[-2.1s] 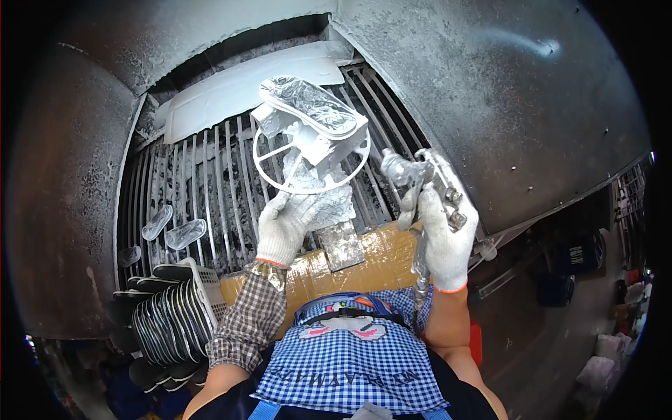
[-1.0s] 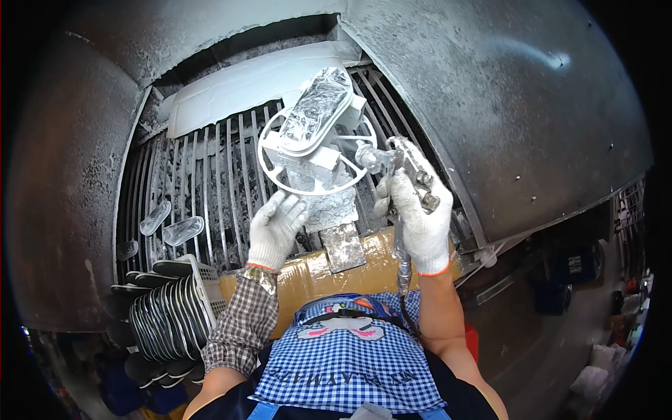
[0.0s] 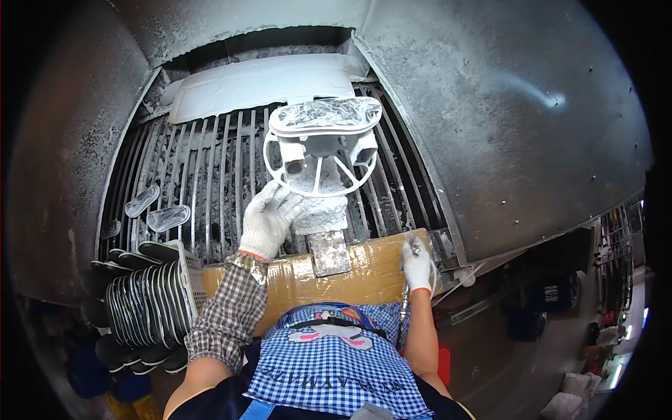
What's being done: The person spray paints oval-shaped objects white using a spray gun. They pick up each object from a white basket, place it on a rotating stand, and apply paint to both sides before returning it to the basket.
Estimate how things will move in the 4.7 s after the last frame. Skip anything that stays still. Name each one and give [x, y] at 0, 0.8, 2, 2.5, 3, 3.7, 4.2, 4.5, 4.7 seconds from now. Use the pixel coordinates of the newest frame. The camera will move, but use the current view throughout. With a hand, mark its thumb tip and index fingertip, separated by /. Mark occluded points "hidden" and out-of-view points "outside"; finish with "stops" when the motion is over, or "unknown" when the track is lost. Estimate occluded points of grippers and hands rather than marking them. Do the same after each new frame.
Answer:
white-painted film-covered sole stack: [324, 115] [323, 115] [244, 244] [232, 217] [205, 212] stops
pair of black film-covered soles: [168, 363] [168, 363] [168, 363] [168, 363] [168, 363] [168, 363] [182, 350] [164, 350] [199, 347]
left hand: [268, 191]/[282, 178] [334, 127]/[338, 132] [242, 246]/[243, 241] [233, 221]/[235, 215] [260, 246]/[257, 241] [170, 379]/[139, 353] [175, 360]/[168, 349] [154, 358]/[149, 353] [186, 357]/[179, 344]
right hand: [404, 244]/[409, 239] [398, 250]/[399, 253] [397, 253]/[396, 251] [404, 254]/[402, 255] [408, 249]/[405, 251] [403, 247]/[402, 249] [402, 250]/[401, 253] stops

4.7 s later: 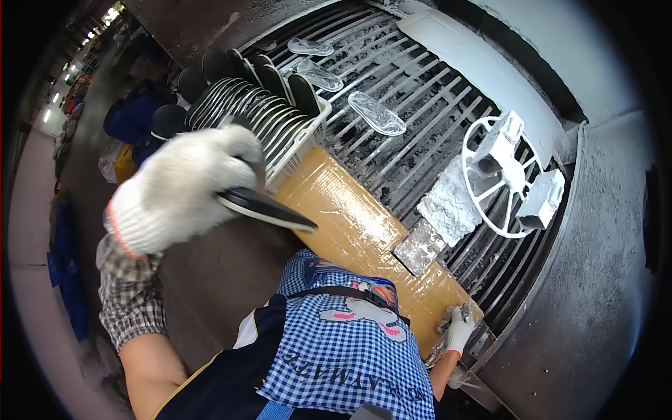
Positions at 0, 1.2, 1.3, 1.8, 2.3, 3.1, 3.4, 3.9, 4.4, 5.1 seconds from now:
pair of black film-covered soles: [260, 205] [325, 203] [325, 203] [325, 203] [325, 203] [325, 203] [325, 203] hidden hidden hidden
bunch of black film-covered soles: [191, 155] [191, 155] [191, 155] [191, 156] [170, 143] [326, 179] [330, 171] [327, 181] [326, 203] [326, 203]
left hand: [236, 200]/[246, 183] [175, 137]/[140, 137] [165, 133]/[131, 137] [185, 142]/[172, 127] [152, 137]/[147, 104] [339, 181]/[331, 171] [358, 182]/[342, 173] [345, 234]/[366, 214] [372, 173]/[371, 154] [336, 115]/[336, 87]

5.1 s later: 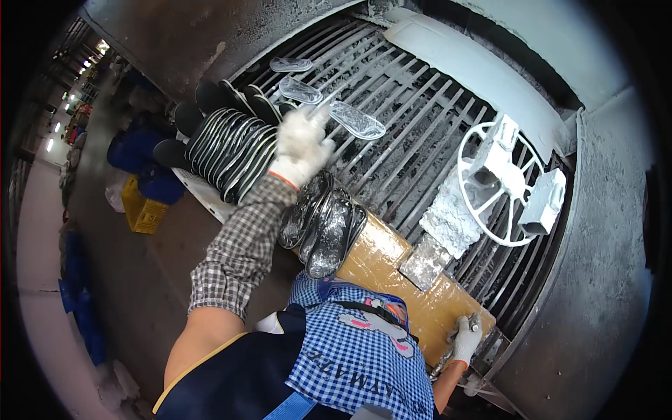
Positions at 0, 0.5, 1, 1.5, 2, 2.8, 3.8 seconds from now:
black film-covered soles: [292, 123] [290, 123] [287, 120] [325, 139] [318, 224] [324, 218] [323, 227]
left hand: [330, 139]/[327, 110] [279, 123]/[285, 107] [273, 118]/[276, 101] [284, 165]/[299, 146] [290, 266]/[296, 245] [335, 238]/[338, 206] [254, 104]/[250, 96]

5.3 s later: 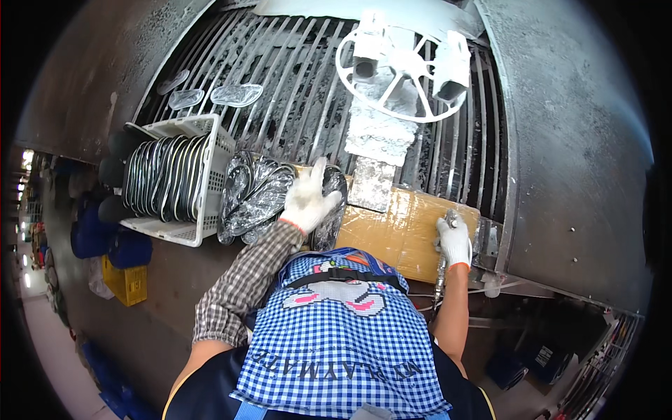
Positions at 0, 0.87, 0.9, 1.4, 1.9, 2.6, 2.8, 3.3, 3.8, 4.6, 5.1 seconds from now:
metal spray gun: [450, 222] [446, 221] [446, 221] [445, 222] [448, 222] [446, 221] [447, 222] [447, 222] [482, 183] [451, 100] [479, 106]
black film-covered sole stack: [323, 205] [420, 11] [416, 11] [411, 22] [408, 24] [418, 23] [415, 23] [426, 22] [405, 28] stops
left hand: [337, 196]/[320, 159] outside outside [356, 3]/outside [352, 7]/outside [414, 48]/[413, 18] [407, 39]/[410, 26] [369, 23]/outside [372, 121]/[378, 106] [390, 118]/[401, 107] [388, 124]/[400, 113]
right hand: [439, 221]/[445, 211] [435, 220]/[444, 212] [436, 220]/[445, 211] [436, 222]/[449, 210] [436, 222]/[446, 214] [437, 222]/[447, 213] [437, 222]/[447, 214] [436, 223]/[448, 214] [473, 184]/[482, 163] [442, 111]/[456, 74] [465, 110]/[482, 85]

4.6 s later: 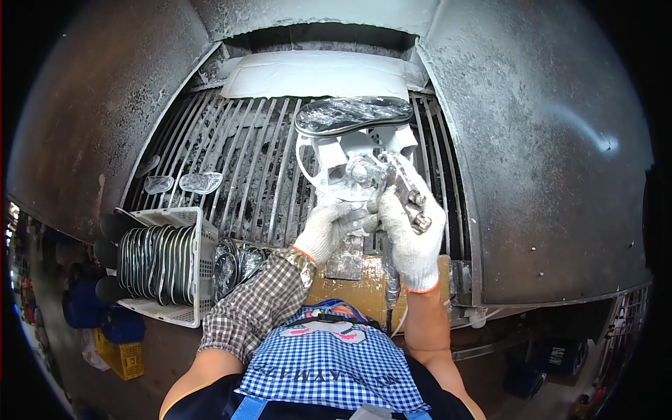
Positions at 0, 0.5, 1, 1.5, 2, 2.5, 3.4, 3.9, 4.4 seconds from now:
metal spray gun: [391, 187] [416, 182] [418, 183] [454, 183] [451, 184] [464, 206] [455, 216] [430, 201] [451, 185]
left hand: [349, 201]/[358, 188] [349, 207]/[357, 194] [344, 208]/[352, 193] [342, 206]/[352, 194] [329, 203]/[341, 189] [300, 191]/[311, 179] [310, 193]/[324, 181] [287, 177]/[301, 170] [279, 164]/[289, 159]
right hand: [384, 199]/[393, 162] [404, 191]/[418, 161] [406, 193]/[416, 164] [443, 181]/[461, 160] [442, 186]/[452, 163] [460, 210]/[469, 181] [450, 224]/[457, 191] [419, 212]/[426, 180] [441, 190]/[451, 165]

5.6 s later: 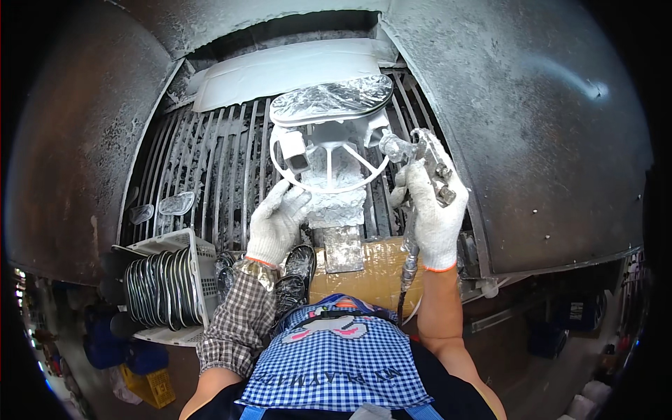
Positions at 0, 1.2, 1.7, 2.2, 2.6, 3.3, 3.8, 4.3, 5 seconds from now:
metal spray gun: [420, 163] [437, 197] [461, 191] [443, 193] [420, 168] [449, 157] [460, 200] [438, 204] [384, 175]
black film-covered sole stack: [331, 101] [336, 106] [334, 107] [323, 110] [313, 110] [324, 111] [335, 102] [330, 100] [326, 101]
left hand: [276, 194]/[292, 178] [308, 196]/[316, 183] [301, 193]/[314, 179] [266, 184]/[278, 174] [251, 162]/[264, 155] [275, 176]/[290, 168] [299, 180]/[310, 171] [331, 190]/[343, 183] [334, 196]/[346, 188]
right hand: [410, 170]/[416, 140] [428, 209]/[436, 168] [456, 196]/[464, 163] [439, 203]/[444, 166] [412, 174]/[413, 141] [445, 157]/[446, 130] [458, 202]/[464, 177] [434, 212]/[441, 176] [376, 185]/[383, 145]

